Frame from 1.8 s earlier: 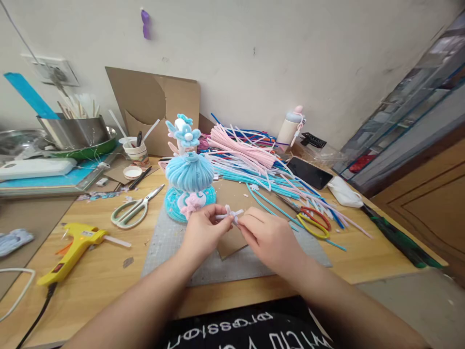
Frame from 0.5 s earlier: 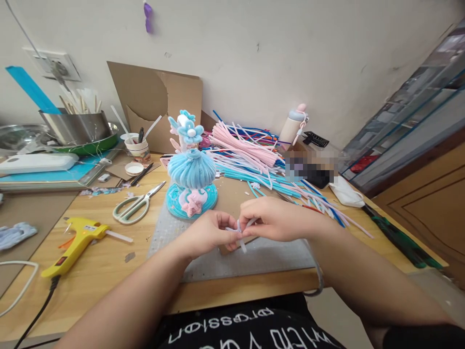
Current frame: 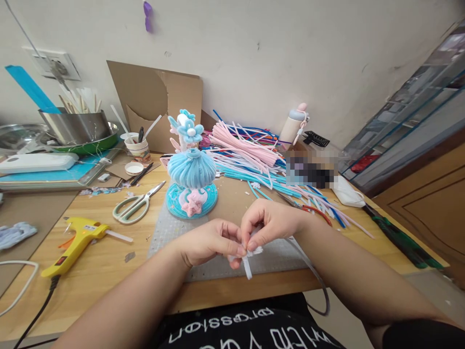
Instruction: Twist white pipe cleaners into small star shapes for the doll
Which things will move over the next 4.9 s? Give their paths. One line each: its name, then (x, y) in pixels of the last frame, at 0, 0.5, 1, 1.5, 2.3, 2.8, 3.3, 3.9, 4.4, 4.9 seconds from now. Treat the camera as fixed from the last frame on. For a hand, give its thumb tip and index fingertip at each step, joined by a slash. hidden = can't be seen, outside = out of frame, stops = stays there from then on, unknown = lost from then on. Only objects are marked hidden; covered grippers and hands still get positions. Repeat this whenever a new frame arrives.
white pipe cleaner star: (246, 254) (241, 244) (243, 233) (242, 222) (239, 215) (236, 212) (236, 216) (235, 212) stops
left hand: (246, 255)/(250, 252) (242, 242)/(246, 245) (243, 235)/(242, 231) (247, 226)/(240, 220) (236, 217)/(236, 217) (240, 214)/(237, 213) (240, 215)/(236, 209) (238, 212)/(234, 209) stops
right hand: (250, 253)/(244, 250) (249, 240)/(242, 241) (245, 236)/(250, 235) (245, 224)/(253, 231) (242, 217)/(242, 222) (238, 212)/(241, 215) (242, 215)/(239, 215) stops

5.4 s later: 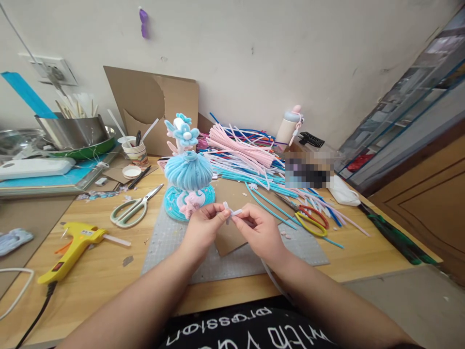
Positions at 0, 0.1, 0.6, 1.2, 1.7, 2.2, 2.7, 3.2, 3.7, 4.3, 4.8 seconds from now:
white pipe cleaner star: (230, 212) (231, 212) (232, 212) (230, 213) (234, 226) (231, 214) (231, 214) (236, 219) (233, 214) (230, 212) (227, 210)
left hand: (233, 210)/(230, 215) (234, 211)/(232, 214) (238, 215)/(236, 216) (235, 217)/(231, 214) (237, 229)/(237, 228) (236, 218)/(231, 217) (234, 213)/(229, 214) (237, 218)/(234, 213) (236, 217)/(231, 214) (235, 215)/(230, 212) (231, 211)/(225, 208)
right hand: (235, 218)/(236, 224) (236, 216)/(237, 222) (237, 214)/(239, 222) (242, 224)/(240, 230) (238, 219)/(235, 219) (236, 218)/(236, 222) (234, 214)/(234, 215) (240, 214)/(236, 219) (237, 218)/(240, 219) (238, 215)/(238, 213) (242, 223)/(239, 224)

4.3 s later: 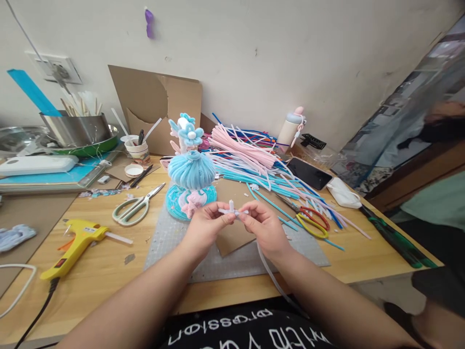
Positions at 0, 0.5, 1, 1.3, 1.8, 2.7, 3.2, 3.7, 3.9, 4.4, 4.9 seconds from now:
white pipe cleaner star: (232, 211) (229, 210) (241, 229) (239, 226) (236, 219) (233, 215) (234, 210) (235, 217) (240, 228) (233, 213) (231, 215)
left hand: (238, 215)/(233, 212) (234, 211)/(227, 207) (248, 235)/(243, 230) (241, 227)/(242, 227) (239, 222)/(233, 220) (235, 211)/(235, 216) (239, 215)/(235, 212) (243, 220)/(238, 220) (245, 232)/(241, 232) (237, 217)/(232, 217) (242, 220)/(237, 214)
right hand: (240, 214)/(240, 213) (244, 222)/(241, 224) (244, 226)/(244, 225) (243, 221)/(240, 221) (243, 227)/(242, 227) (244, 218)/(245, 219) (239, 212)/(241, 215) (246, 224)/(242, 229) (247, 224)/(248, 222) (240, 221)/(242, 219) (238, 218)/(237, 217)

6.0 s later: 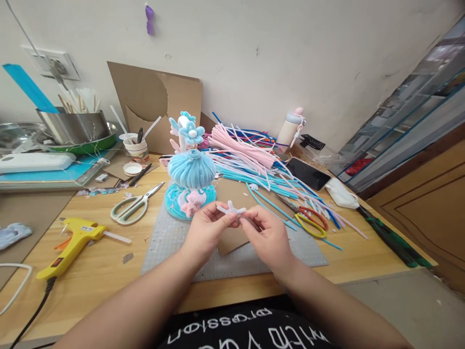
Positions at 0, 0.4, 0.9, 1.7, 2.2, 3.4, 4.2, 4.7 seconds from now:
white pipe cleaner star: (232, 210) (238, 222) (236, 217) (232, 213) (235, 218) (231, 214) stops
left hand: (238, 214)/(231, 211) (244, 228)/(239, 225) (240, 219)/(236, 222) (242, 217)/(236, 211) (236, 213)/(237, 213) (232, 213)/(231, 212) (240, 219)/(232, 216) (241, 216)/(236, 214)
right hand: (240, 220)/(239, 222) (249, 226)/(245, 229) (242, 221)/(241, 224) (238, 217)/(238, 219) (243, 220)/(241, 219) (241, 226)/(240, 235) (239, 219)/(243, 220) (240, 217)/(237, 216)

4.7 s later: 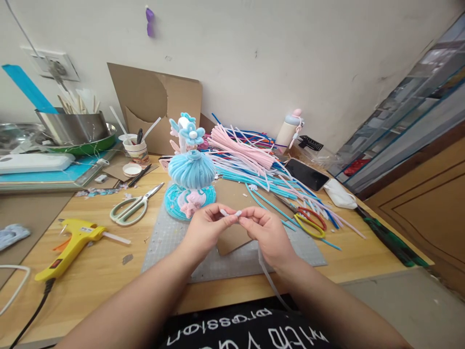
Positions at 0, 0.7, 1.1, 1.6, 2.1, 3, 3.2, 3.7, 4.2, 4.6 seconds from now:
white pipe cleaner star: (233, 214) (237, 218) (239, 221) (239, 222) (237, 215) (241, 232) (239, 223) (243, 207) (243, 220) (237, 218)
left hand: (241, 216)/(236, 215) (238, 214)/(234, 218) (246, 225)/(241, 224) (239, 219)/(236, 222) (240, 215)/(235, 218) (241, 229)/(239, 233) (239, 221)/(236, 223) (229, 205)/(233, 201) (243, 218)/(243, 222) (244, 221)/(238, 226)
right hand: (240, 217)/(236, 216) (240, 221)/(241, 216) (243, 219)/(244, 221) (249, 219)/(243, 218) (240, 217)/(244, 221) (246, 227)/(243, 225) (245, 225)/(248, 223) (250, 207)/(253, 212) (247, 216)/(250, 220) (241, 218)/(246, 222)

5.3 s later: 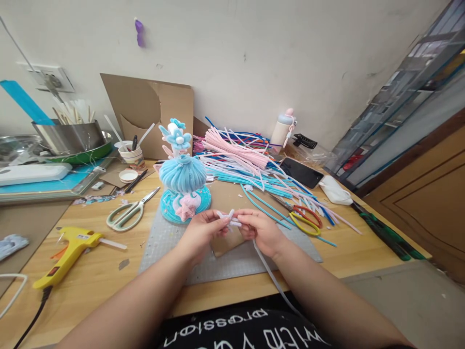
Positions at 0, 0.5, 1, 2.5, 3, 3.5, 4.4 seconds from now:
white pipe cleaner star: (230, 219) (227, 214) (223, 215) (225, 217) (225, 223) (224, 213) (226, 229)
left hand: (231, 218)/(228, 220) (231, 219)/(229, 215) (227, 216)/(223, 214) (231, 221)/(229, 218) (227, 219)/(223, 219) (229, 218)/(225, 215) (226, 228)/(225, 228)
right hand: (238, 217)/(232, 218) (231, 219)/(233, 218) (235, 225)/(232, 232) (227, 219)/(230, 219) (236, 219)/(232, 221) (228, 218)/(234, 217) (233, 224)/(227, 222)

